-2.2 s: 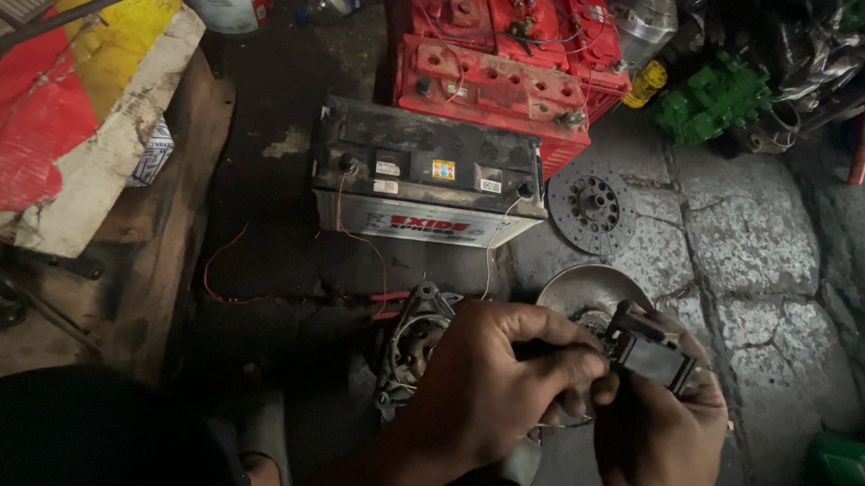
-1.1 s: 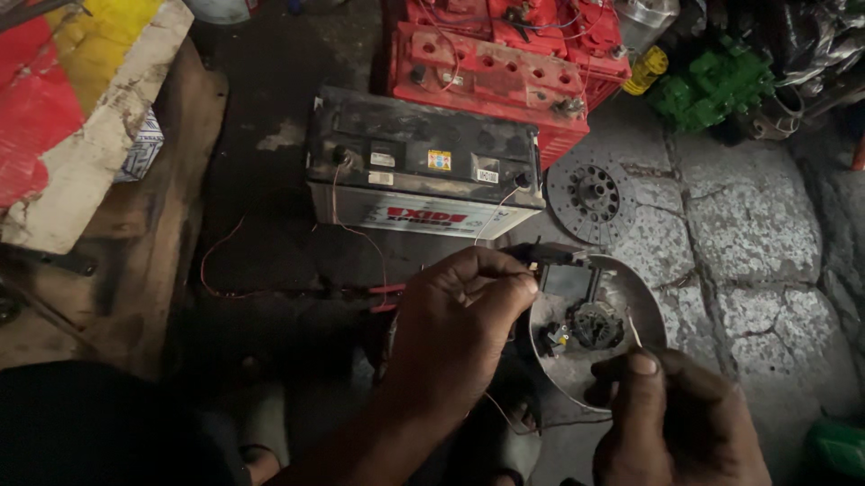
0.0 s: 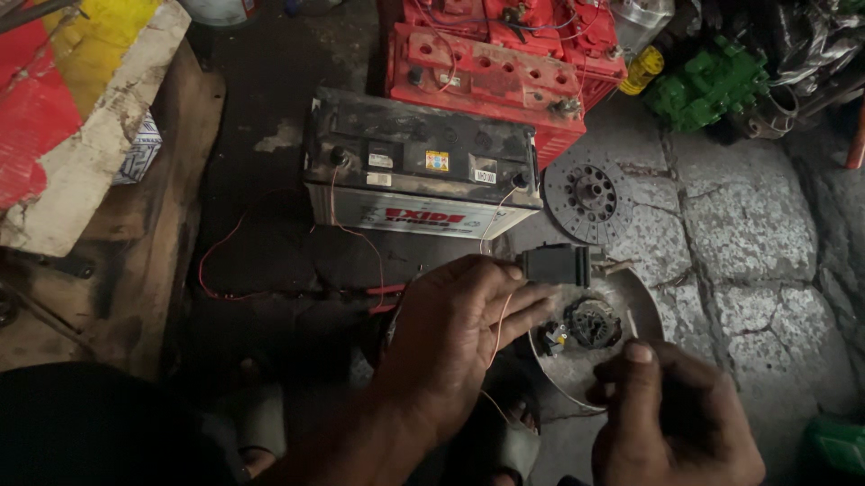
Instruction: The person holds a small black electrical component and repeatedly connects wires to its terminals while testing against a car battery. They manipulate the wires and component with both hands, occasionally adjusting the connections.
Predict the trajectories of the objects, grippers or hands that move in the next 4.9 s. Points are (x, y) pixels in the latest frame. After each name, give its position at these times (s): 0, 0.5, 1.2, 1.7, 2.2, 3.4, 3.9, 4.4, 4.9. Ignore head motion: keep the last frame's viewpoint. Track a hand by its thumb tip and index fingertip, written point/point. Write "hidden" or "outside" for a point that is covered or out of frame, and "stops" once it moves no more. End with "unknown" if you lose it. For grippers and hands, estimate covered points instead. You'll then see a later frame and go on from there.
small black electrical component: (558, 266) (571, 287) (559, 269) (556, 269) (562, 276) (575, 289) (606, 335) stops
thin white wire: (495, 404) (498, 406) (493, 407) (495, 401) (491, 412) (500, 407) (554, 393) (562, 392) (562, 397)
left hand: (509, 270)/(518, 285) (517, 285)/(529, 303) (509, 273)/(520, 290) (507, 268)/(517, 293) (507, 274)/(528, 289) (519, 286)/(536, 303) (543, 320)/(563, 342) (546, 327)/(568, 346) (543, 329)/(564, 349)
right hand: (640, 349)/(640, 355) (671, 332)/(671, 339) (614, 335)/(615, 334) (636, 327)/(634, 330) (605, 349)/(605, 350) (691, 340)/(698, 342) (610, 349)/(645, 311) (625, 342)/(642, 327) (629, 342)/(640, 328)

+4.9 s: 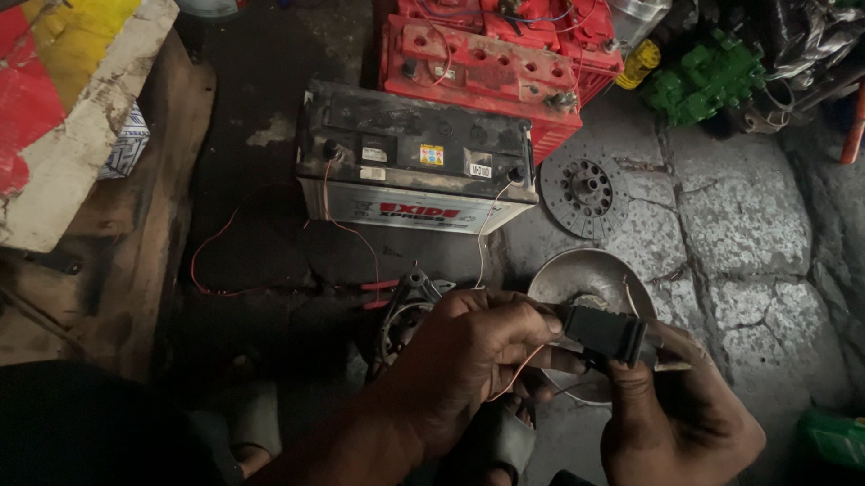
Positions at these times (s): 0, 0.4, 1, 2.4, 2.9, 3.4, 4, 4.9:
small black electrical component: (603, 332) (606, 334) (655, 312) (542, 321) (530, 295) (531, 297) (529, 299) (537, 301)
thin white wire: (557, 392) (556, 391) (527, 408) (478, 430) (483, 422) (492, 417) (493, 415) (490, 432)
left hand: (538, 324)/(560, 343) (541, 322)/(567, 340) (561, 322)/(565, 316) (539, 307)/(531, 323) (524, 284)/(531, 297) (521, 287)/(530, 311) (518, 287)/(523, 308) (517, 283)/(522, 307)
right hand: (624, 337)/(635, 323) (624, 340)/(637, 323) (664, 326)/(654, 322) (595, 326)/(570, 317) (607, 333)/(603, 311) (611, 326)/(612, 319) (607, 328)/(603, 319) (567, 330)/(560, 317)

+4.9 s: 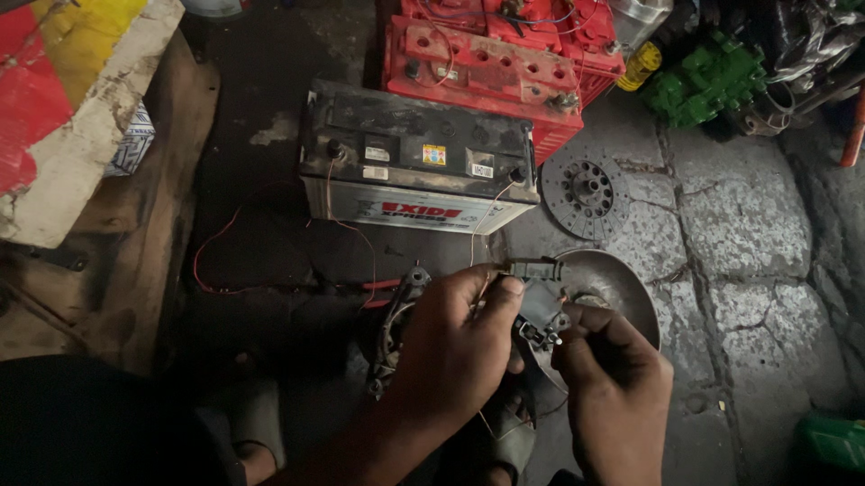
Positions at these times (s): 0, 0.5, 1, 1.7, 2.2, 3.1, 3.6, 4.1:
small black electrical component: (538, 300) (534, 298) (537, 302) (553, 309) (561, 315) (573, 295) (622, 318) (617, 311)
thin white wire: (491, 429) (498, 410) (500, 417) (500, 414) (502, 413) (626, 378) (489, 228) (484, 240)
thin orange wire: (373, 259) (375, 258) (376, 258) (374, 258) (374, 257) (380, 251) (383, 253) (386, 245)
left hand: (518, 282)/(524, 306) (518, 276)/(527, 305) (519, 283)/(527, 303) (547, 301)/(558, 291) (561, 320)/(568, 299) (539, 265)/(570, 311) (618, 363)/(578, 290) (644, 397)/(582, 242)
right hand: (567, 329)/(561, 315) (626, 351)/(610, 342) (567, 352)/(561, 340) (550, 367)/(542, 351) (547, 365)/(548, 357) (604, 369)/(620, 346) (704, 351)/(677, 335) (679, 334)/(652, 309)

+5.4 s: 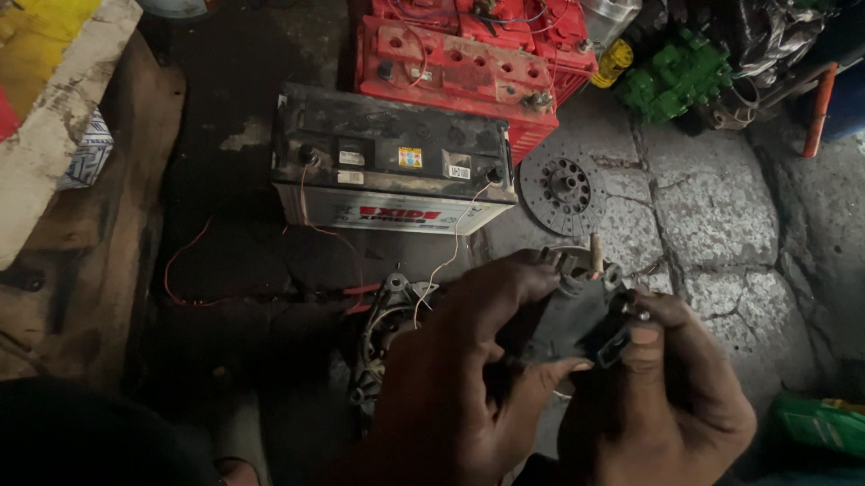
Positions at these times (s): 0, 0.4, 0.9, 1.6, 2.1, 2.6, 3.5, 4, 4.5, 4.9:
small black electrical component: (574, 317) (559, 310) (550, 310) (566, 343) (570, 344) (602, 313) (589, 317) (587, 315) (583, 316) (576, 317)
thin white wire: (430, 283) (431, 278) (459, 228) (425, 296) (418, 300) (424, 302) (426, 304) (428, 302) (426, 300) (419, 304)
left hand: (575, 370)/(526, 274) (553, 355)/(505, 274) (540, 361)/(480, 257) (557, 401)/(557, 278) (543, 385)/(549, 260) (539, 371)/(550, 353) (557, 375)/(539, 376) (555, 364)/(537, 351) (548, 368)/(541, 360) (539, 360)/(526, 304)
right hand: (638, 320)/(637, 306) (636, 339)/(636, 320) (630, 346)/(641, 325) (724, 336)/(713, 278) (609, 336)/(593, 313) (630, 322)/(630, 315) (612, 328)/(630, 321) (608, 328)/(625, 324) (606, 328)/(619, 327) (599, 333)/(612, 329)

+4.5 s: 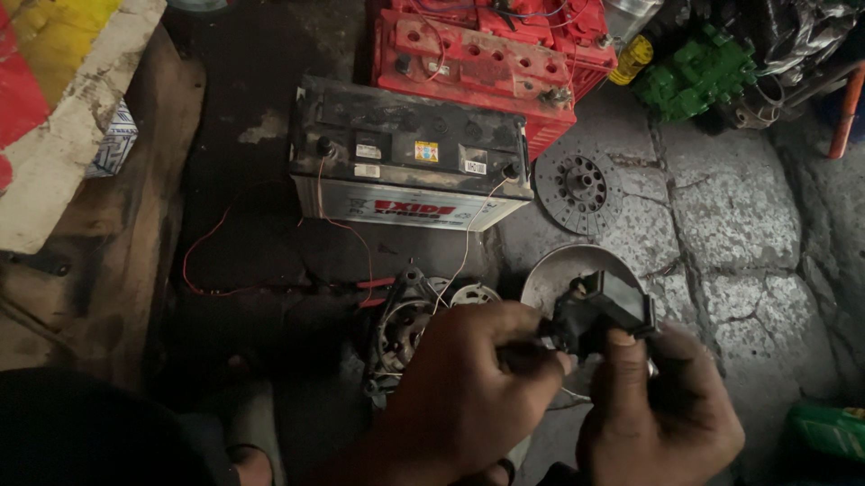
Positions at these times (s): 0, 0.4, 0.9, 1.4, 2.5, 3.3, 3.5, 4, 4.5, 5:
small black electrical component: (600, 313) (592, 314) (591, 316) (589, 316) (606, 321) (587, 309) (570, 290) (539, 270) (530, 259) (540, 265)
thin white wire: (441, 294) (433, 298) (426, 296) (418, 293) (446, 288) (549, 410) (529, 407) (502, 406) (508, 415) (503, 416)
left hand: (564, 364)/(556, 357) (555, 356)/(542, 300) (552, 360)/(555, 303) (555, 362)/(551, 292) (566, 371)/(583, 324) (554, 354)/(556, 302) (536, 345)/(538, 305) (519, 320)/(499, 255) (515, 308)/(492, 251) (527, 317)/(515, 266)
right hand: (624, 326)/(637, 325) (615, 331)/(629, 328) (616, 330)/(628, 333) (607, 331)/(623, 332) (631, 335)/(637, 339) (690, 364)/(673, 321) (697, 362)/(678, 331) (643, 326)/(650, 322) (613, 348)/(619, 343) (605, 321)/(605, 310)

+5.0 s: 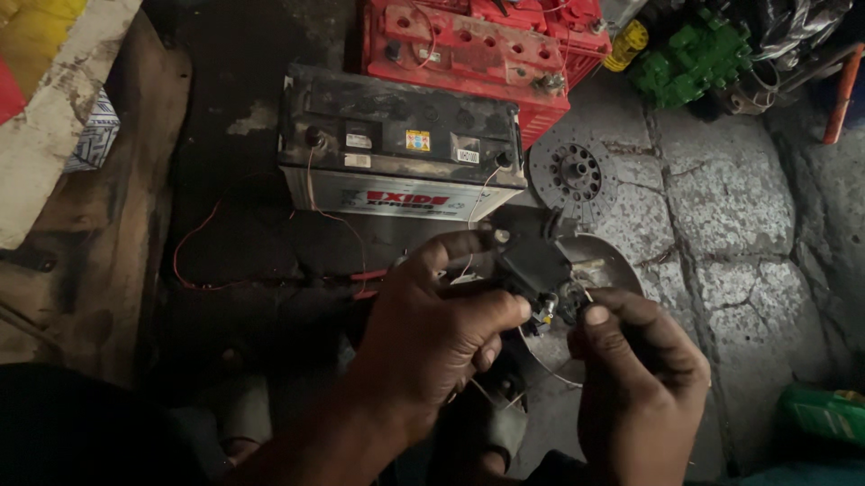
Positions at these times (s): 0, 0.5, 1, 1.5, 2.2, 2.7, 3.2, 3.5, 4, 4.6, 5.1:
small black electrical component: (532, 254) (541, 256) (554, 263) (566, 271) (570, 254) (592, 259) (594, 263) (595, 269) (603, 264) (620, 243) (470, 18)
thin white wire: (497, 405) (504, 403) (405, 282) (584, 403) (586, 433) (589, 454) (572, 452) (577, 458) (575, 452) (600, 448) (600, 384)
thin orange wire: (362, 250) (361, 250) (368, 251) (372, 254) (371, 252) (373, 253) (370, 253) (370, 254) (372, 252) (369, 252) (442, 240)
left hand: (519, 306)/(507, 255) (527, 312)/(530, 273) (578, 440)/(609, 370) (539, 316)/(531, 302) (550, 294)/(604, 288) (573, 313)/(644, 288) (566, 311)/(633, 270) (566, 315)/(637, 278) (582, 328)/(641, 282) (594, 295)/(624, 287) (459, 105)/(481, 72)
right hand: (598, 309)/(598, 298) (630, 324)/(622, 308) (745, 361)/(728, 343) (746, 363)/(731, 317) (735, 347)/(732, 347) (741, 314)/(792, 330) (749, 375)/(768, 368) (770, 361)/(767, 364) (772, 365)/(771, 364) (827, 349)/(788, 366) outside/(839, 326)

